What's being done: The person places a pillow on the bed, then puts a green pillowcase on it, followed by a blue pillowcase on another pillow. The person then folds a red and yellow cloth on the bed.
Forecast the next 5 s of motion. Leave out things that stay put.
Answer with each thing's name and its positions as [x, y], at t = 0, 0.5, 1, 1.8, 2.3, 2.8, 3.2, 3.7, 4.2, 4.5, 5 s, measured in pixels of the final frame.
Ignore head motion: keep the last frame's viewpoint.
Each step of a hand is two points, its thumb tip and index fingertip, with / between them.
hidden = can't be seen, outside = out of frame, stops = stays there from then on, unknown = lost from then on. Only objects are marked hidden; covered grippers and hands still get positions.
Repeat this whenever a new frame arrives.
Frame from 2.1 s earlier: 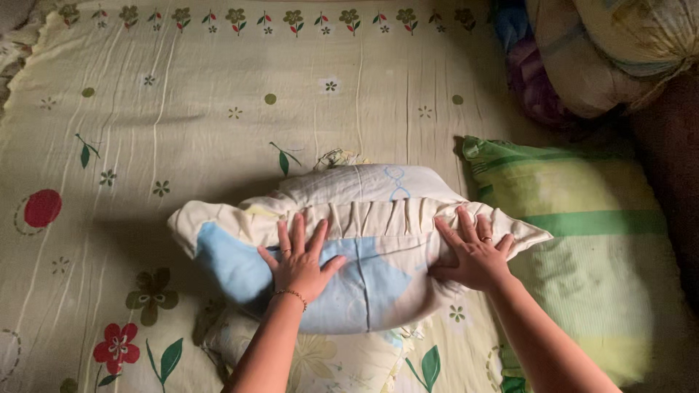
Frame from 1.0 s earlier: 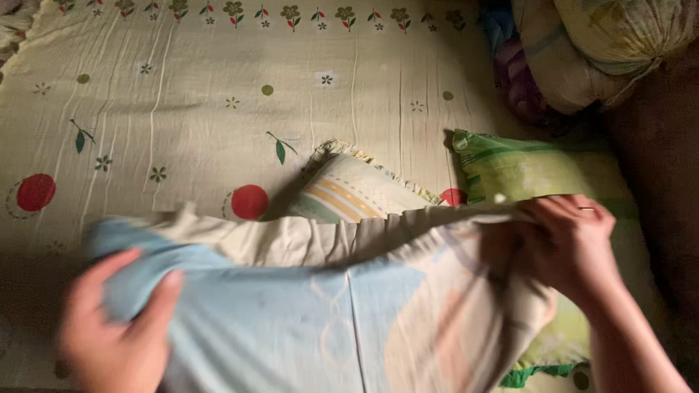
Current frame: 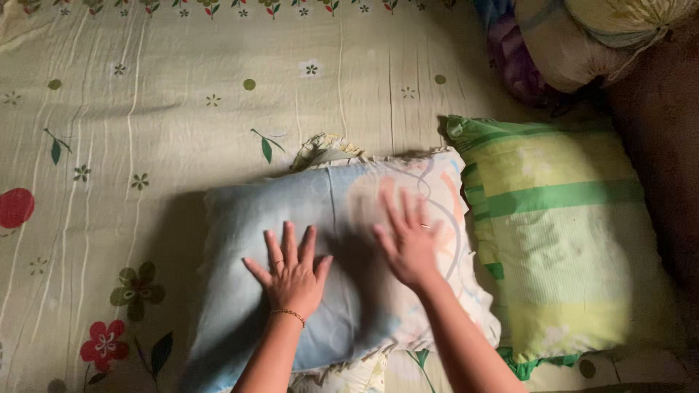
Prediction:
blue and peach ruffled pillow: [341, 267] [341, 267] [348, 270] [345, 263] [321, 195] [315, 236] [332, 253] [336, 247] [339, 256] [331, 288] [342, 285]
left hand: [328, 256]/[309, 227] [269, 242]/[232, 226] [282, 230]/[267, 217] [237, 229]/[242, 235] [171, 250]/[194, 216] [199, 289]/[178, 256] [254, 264]/[204, 225] [306, 258]/[278, 216] [228, 296]/[205, 275] [132, 336]/[105, 329] [206, 204]/[154, 163]
right hand: [376, 233]/[386, 199] [442, 230]/[460, 217] [433, 254]/[417, 258] [433, 269]/[418, 248] [519, 205]/[481, 180] [332, 191]/[341, 131] [319, 254]/[322, 206] [390, 242]/[403, 200] [459, 275]/[461, 235] [558, 266]/[556, 237] [489, 214]/[524, 169]

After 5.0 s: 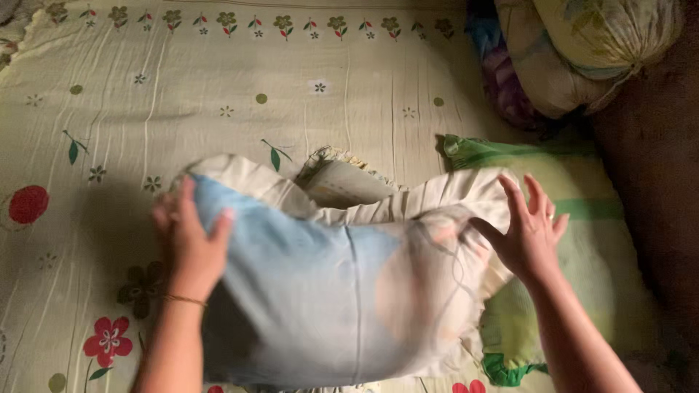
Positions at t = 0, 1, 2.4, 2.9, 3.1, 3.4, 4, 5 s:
blue and peach ruffled pillow: [347, 286] [456, 265] [581, 252] [571, 253] [576, 255] [580, 250] [587, 240] [587, 240]
striped floral pillow: [344, 183] [344, 183] [344, 183] [344, 183] [344, 183] [344, 183] [419, 264] [363, 276]
left hand: [229, 212]/[186, 175] [436, 155]/[417, 147] [632, 241]/[628, 210] [649, 228]/[643, 204] [648, 228]/[640, 205] [612, 230]/[608, 205] [386, 237]/[370, 219] [326, 230]/[304, 212]
right hand: [476, 226]/[505, 187] [632, 339]/[600, 329] [611, 281]/[638, 272] [644, 265]/[670, 264] [640, 268]/[669, 261] [604, 277]/[630, 263] [469, 297]/[481, 266] [444, 306]/[444, 298]

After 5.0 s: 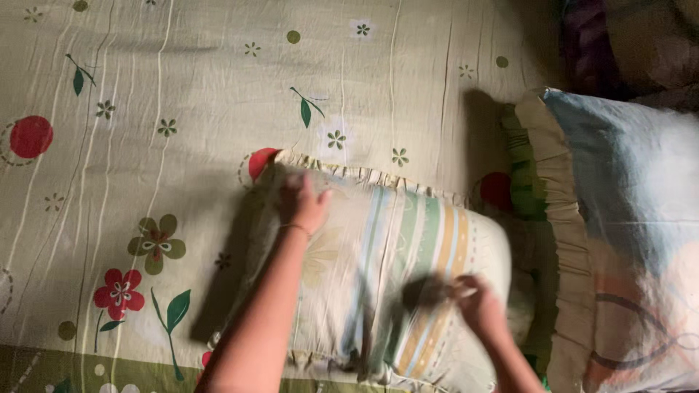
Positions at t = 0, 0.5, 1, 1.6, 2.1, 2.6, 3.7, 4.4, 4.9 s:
striped floral pillow: [366, 273] [367, 265] [393, 200] [397, 195] [394, 196] [392, 215] [412, 306] [388, 251] [385, 245]
left hand: [330, 192]/[307, 169] [306, 212]/[295, 208] [265, 203]/[261, 189] [282, 212]/[230, 177] [328, 224]/[319, 177] [316, 222]/[304, 194] [295, 212]/[275, 201] [362, 248]/[347, 218] [379, 245]/[376, 217]
right hand: [455, 290]/[456, 280] [477, 261]/[455, 259] [523, 246]/[525, 220] [320, 238]/[313, 183] [431, 212]/[437, 161] [439, 229]/[454, 195] [524, 239]/[522, 218] [394, 268]/[404, 234] [380, 260]/[388, 227]

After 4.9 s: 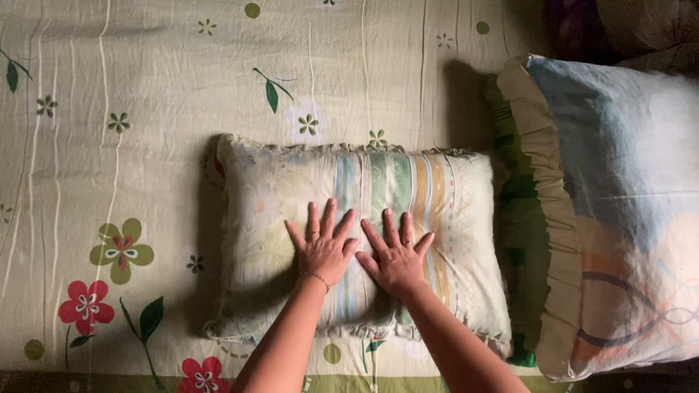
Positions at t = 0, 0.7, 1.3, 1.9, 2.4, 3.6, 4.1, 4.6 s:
striped floral pillow: [358, 240] [361, 229] [373, 223] [364, 241] [363, 264] [352, 288] [372, 270] outside
left hand: [358, 239]/[353, 211] [292, 287]/[325, 260] [296, 176]/[314, 154] [312, 238]/[314, 208] [265, 244]/[265, 224] [225, 265]/[235, 260] [256, 244]/[268, 234] outside
right hand: [358, 255]/[366, 221] [436, 286]/[421, 256] [465, 204]/[466, 167] [354, 242]/[360, 206] [479, 234]/[482, 225] [487, 255]/[481, 250] [521, 324]/[484, 311] outside

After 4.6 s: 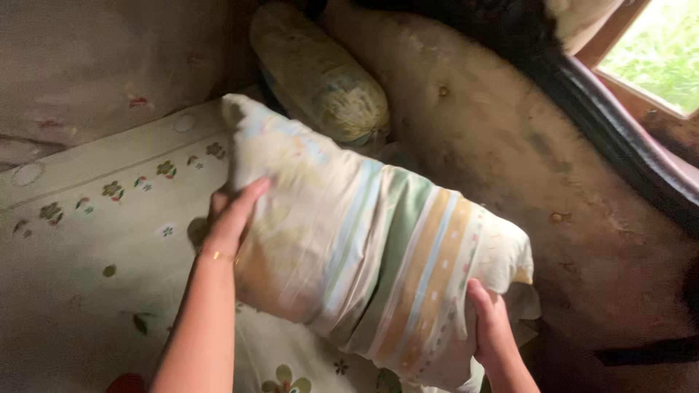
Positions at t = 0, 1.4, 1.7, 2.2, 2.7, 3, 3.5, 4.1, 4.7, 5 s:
striped floral pillow: [366, 251] [434, 230] [424, 227] [423, 228] [426, 226] [352, 239] stops
left hand: [262, 185]/[260, 172] [401, 162]/[383, 141] [449, 159]/[438, 140] [438, 191]/[428, 171] [437, 214]/[425, 192] [414, 241]/[393, 222] [301, 357]/[272, 353] outside outside outside
right hand: [473, 283]/[459, 273] [523, 257]/[556, 245] [451, 195]/[463, 177] [467, 224]/[485, 207] [457, 246]/[472, 225] [436, 265]/[447, 237] [354, 324]/[351, 286] outside outside outside

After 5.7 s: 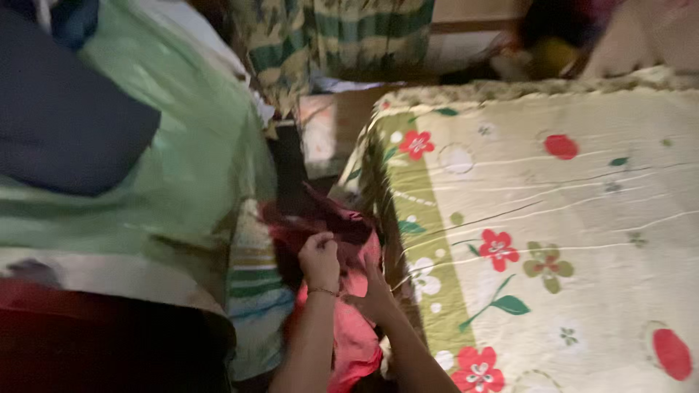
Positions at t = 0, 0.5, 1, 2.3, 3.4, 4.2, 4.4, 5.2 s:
red and yellow cloth: [333, 273] [418, 289] [597, 339] [655, 335] outside outside outside outside
left hand: [329, 243]/[331, 237] outside outside outside/[652, 356] outside outside outside outside/[641, 365]
right hand: [345, 297]/[369, 250] [503, 267]/[511, 252] outside outside outside outside outside outside

